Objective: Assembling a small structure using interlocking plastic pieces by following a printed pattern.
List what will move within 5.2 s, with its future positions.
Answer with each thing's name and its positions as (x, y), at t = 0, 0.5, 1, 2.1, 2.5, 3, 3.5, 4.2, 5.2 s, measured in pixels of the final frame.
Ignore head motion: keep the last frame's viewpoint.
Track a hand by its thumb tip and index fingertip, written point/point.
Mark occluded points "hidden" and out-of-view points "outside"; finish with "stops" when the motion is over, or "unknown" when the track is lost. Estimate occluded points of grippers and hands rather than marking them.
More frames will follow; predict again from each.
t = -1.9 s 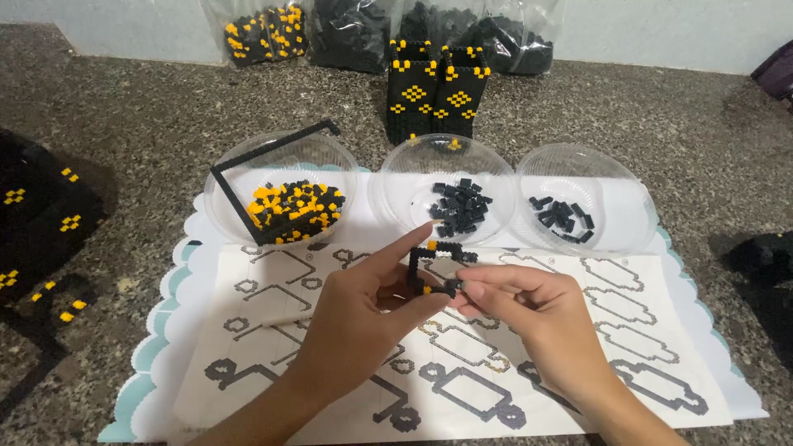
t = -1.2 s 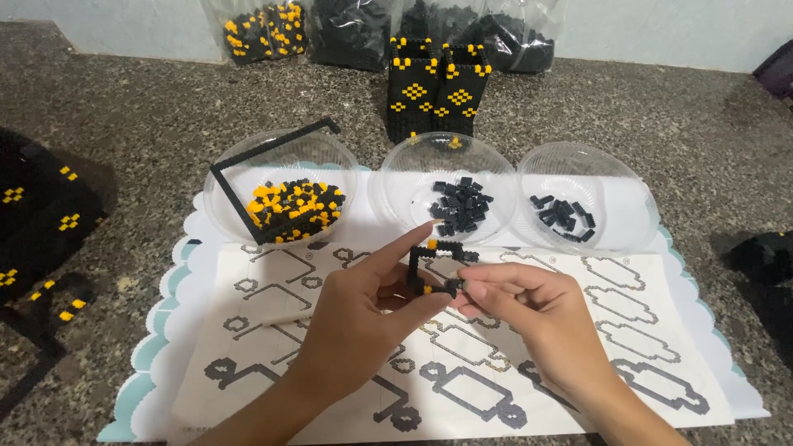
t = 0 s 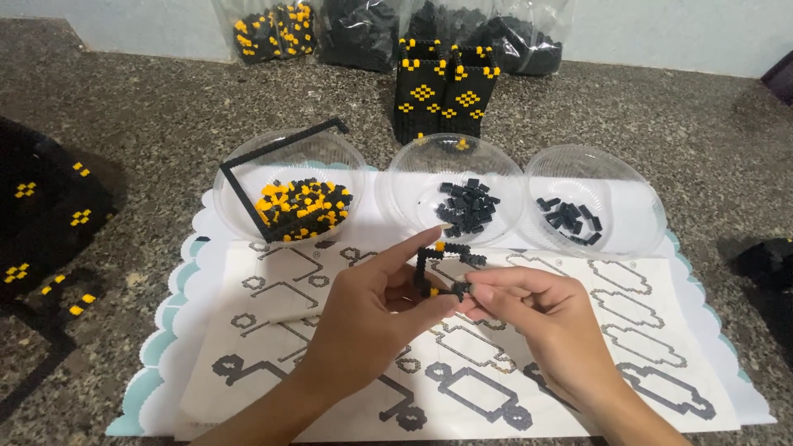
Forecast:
small black and yellow U-shaped brick assembly: (441, 269) (442, 268) (442, 269) (444, 268) (443, 269) (441, 269) (444, 320) (442, 304) (425, 319)
small white plastic mallet: (300, 316) (300, 316) (300, 316) (300, 316) (300, 316) (300, 316) hidden hidden (436, 315)
left hand: (452, 303)/(440, 231) (451, 302)/(439, 228) (452, 304)/(439, 229) (454, 303)/(443, 235) (454, 305)/(445, 236) (451, 306)/(444, 238) (432, 346)/(441, 263) (392, 275)/(400, 276) (422, 319)/(420, 320)
right hand: (482, 294)/(466, 277) (482, 292)/(468, 276) (481, 292)/(467, 278) (484, 295)/(468, 282) (486, 296)/(470, 282) (484, 293)/(466, 273) (463, 323)/(457, 330) (476, 321)/(471, 323) (453, 326)/(451, 333)

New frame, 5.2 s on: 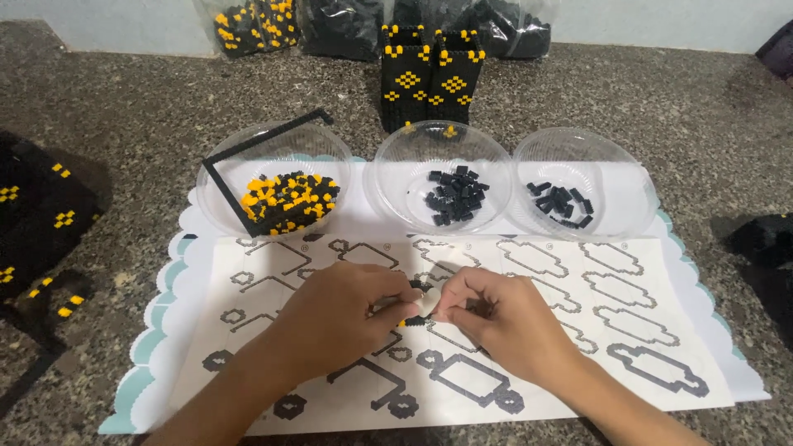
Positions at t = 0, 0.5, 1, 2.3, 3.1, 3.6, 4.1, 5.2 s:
small white plastic mallet: (423, 301) (423, 305) (427, 305) (429, 309) (425, 311) (430, 302) (429, 297) (402, 259)
left hand: (411, 306)/(409, 307) (407, 311)/(411, 310) (416, 311)/(420, 309) (419, 313)/(426, 312) (404, 315)/(412, 318) (418, 312)/(423, 309) (418, 308)/(416, 316) (398, 273)/(402, 274)
right hand: (443, 312)/(441, 319) (445, 311)/(442, 319) (445, 312)/(443, 317) (443, 313)/(441, 319) (444, 313)/(440, 320) (444, 314)/(441, 322) (443, 313)/(442, 318) (427, 326)/(431, 293)

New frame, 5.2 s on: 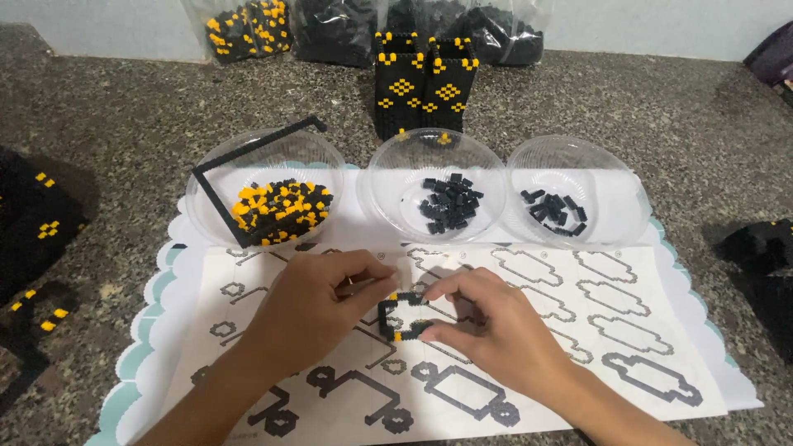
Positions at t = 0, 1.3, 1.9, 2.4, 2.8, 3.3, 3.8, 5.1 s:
small black and yellow U-shaped brick assembly: (401, 317) (404, 318) (406, 313) (406, 321) (406, 323) (398, 319) (400, 318) (306, 189)
small white plastic mallet: (395, 271) (387, 317) (403, 327) (415, 315) (421, 316) (402, 280) (391, 280) (325, 297)
left hand: (392, 284)/(396, 285) (380, 327)/(373, 336) (397, 341)/(389, 348) (410, 322)/(403, 333) (411, 323)/(409, 334) (400, 290)/(403, 288) (391, 295)/(392, 296) (293, 199)/(292, 186)
right hand: (421, 337)/(425, 303) (431, 344)/(435, 312) (434, 328)/(436, 329) (437, 332)/(435, 327) (437, 331)/(436, 328) (421, 337)/(419, 286) (423, 339)/(420, 286) (493, 263)/(502, 220)

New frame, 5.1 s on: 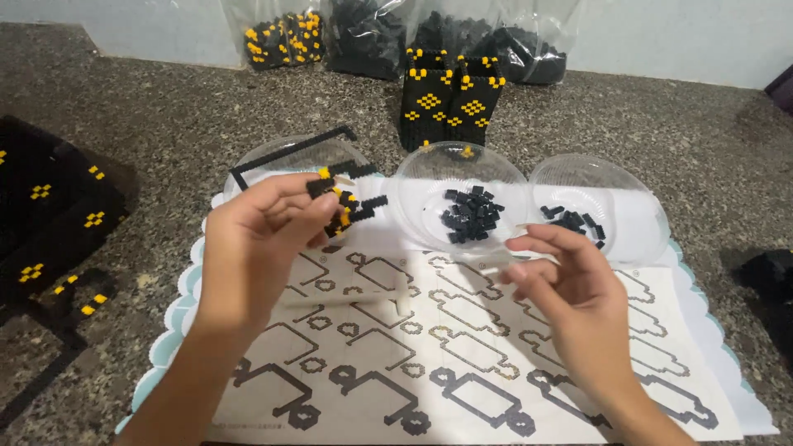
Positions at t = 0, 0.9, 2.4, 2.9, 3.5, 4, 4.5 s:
small black and yellow U-shaped brick assembly: (344, 195) (301, 181) (447, 339) stops
long black angled brick frame: (275, 157) (275, 157) (354, 123) (431, 172) (335, 112) (271, 162) (280, 172)
tiny black brick: hidden hidden hidden (447, 288) (469, 264) (509, 229) (545, 213)
left hand: (331, 203)/(330, 191) (295, 185)/(288, 160) (382, 255)/(383, 247) (420, 281)/(425, 279) (377, 236)/(372, 238) (316, 233)/(315, 236) (309, 230)/(307, 236)
right hand: (516, 275)/(527, 233) (520, 261)/(520, 244) (446, 283)/(431, 267) (461, 296)/(448, 274) (475, 275)/(466, 253) (522, 233)/(509, 223) (557, 222)/(537, 210)

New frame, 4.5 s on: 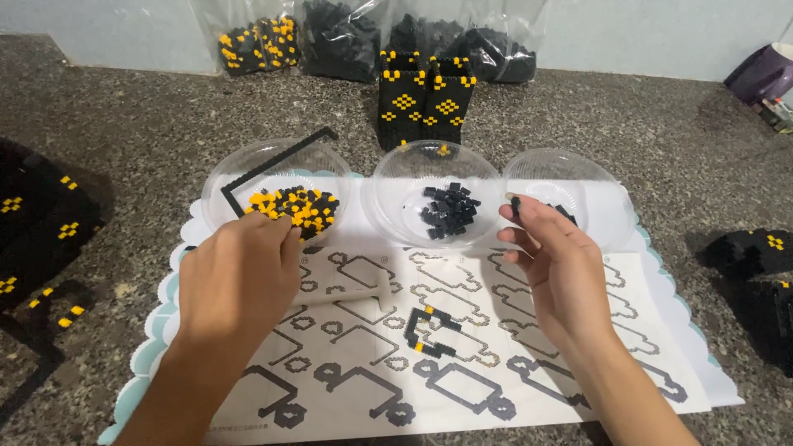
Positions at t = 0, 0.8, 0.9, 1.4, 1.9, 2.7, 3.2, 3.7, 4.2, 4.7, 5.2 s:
small black and yellow U-shaped brick assembly: (430, 331) (430, 331) (430, 331) (399, 312) (349, 258) (354, 231) (359, 234) (362, 234) (329, 213) (342, 230) (341, 233)
long black angled brick frame: (258, 175) (274, 174) (269, 180) stops
tiny black brick: (515, 204) (522, 203) (523, 201) (520, 205) (498, 222) (493, 225) (487, 227) (473, 234) (505, 211) (487, 225) (487, 222)
left hand: (288, 231)/(287, 237) (313, 216)/(299, 190) (366, 254)/(354, 233) (397, 327)/(421, 278) (356, 239)/(362, 230) (375, 262)/(356, 192) (382, 266)/(358, 209) (385, 265)/(359, 210) (357, 243)/(323, 192) (370, 257)/(340, 205) (372, 259)/(347, 207)
right hand: (526, 212)/(509, 201) (522, 213)/(521, 201) (525, 212)/(524, 200) (522, 214)/(523, 205) (506, 233)/(496, 212) (501, 235)/(488, 220) (494, 237)/(483, 220) (481, 241)/(468, 230) (509, 220)/(497, 198) (493, 233)/(478, 222) (490, 231)/(481, 220)

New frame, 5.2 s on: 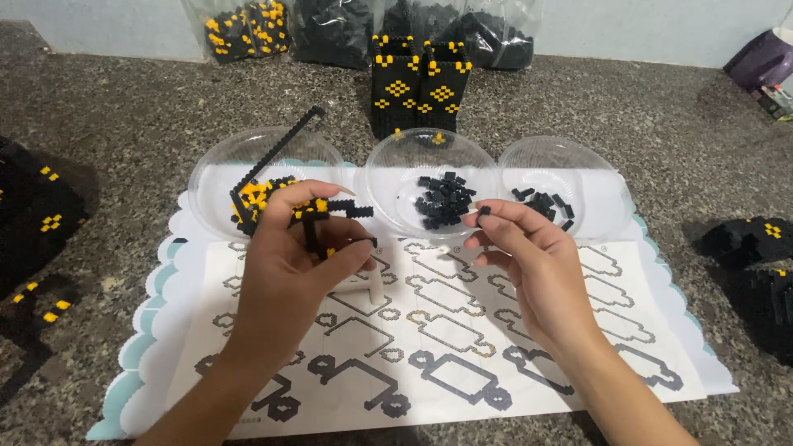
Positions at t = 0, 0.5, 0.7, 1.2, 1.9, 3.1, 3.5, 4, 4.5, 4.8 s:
small black and yellow U-shaped brick assembly: (332, 225) (336, 227) (336, 222) (340, 222) (341, 222) (349, 227) stops
left hand: (364, 252)/(337, 199) (362, 247)/(345, 204) (357, 243)/(336, 200) (364, 248)/(343, 195) (366, 250)/(345, 200) (370, 254)/(352, 207) (373, 255)/(359, 220) (379, 259)/(364, 205) (381, 259)/(368, 207) (376, 253)/(359, 214)

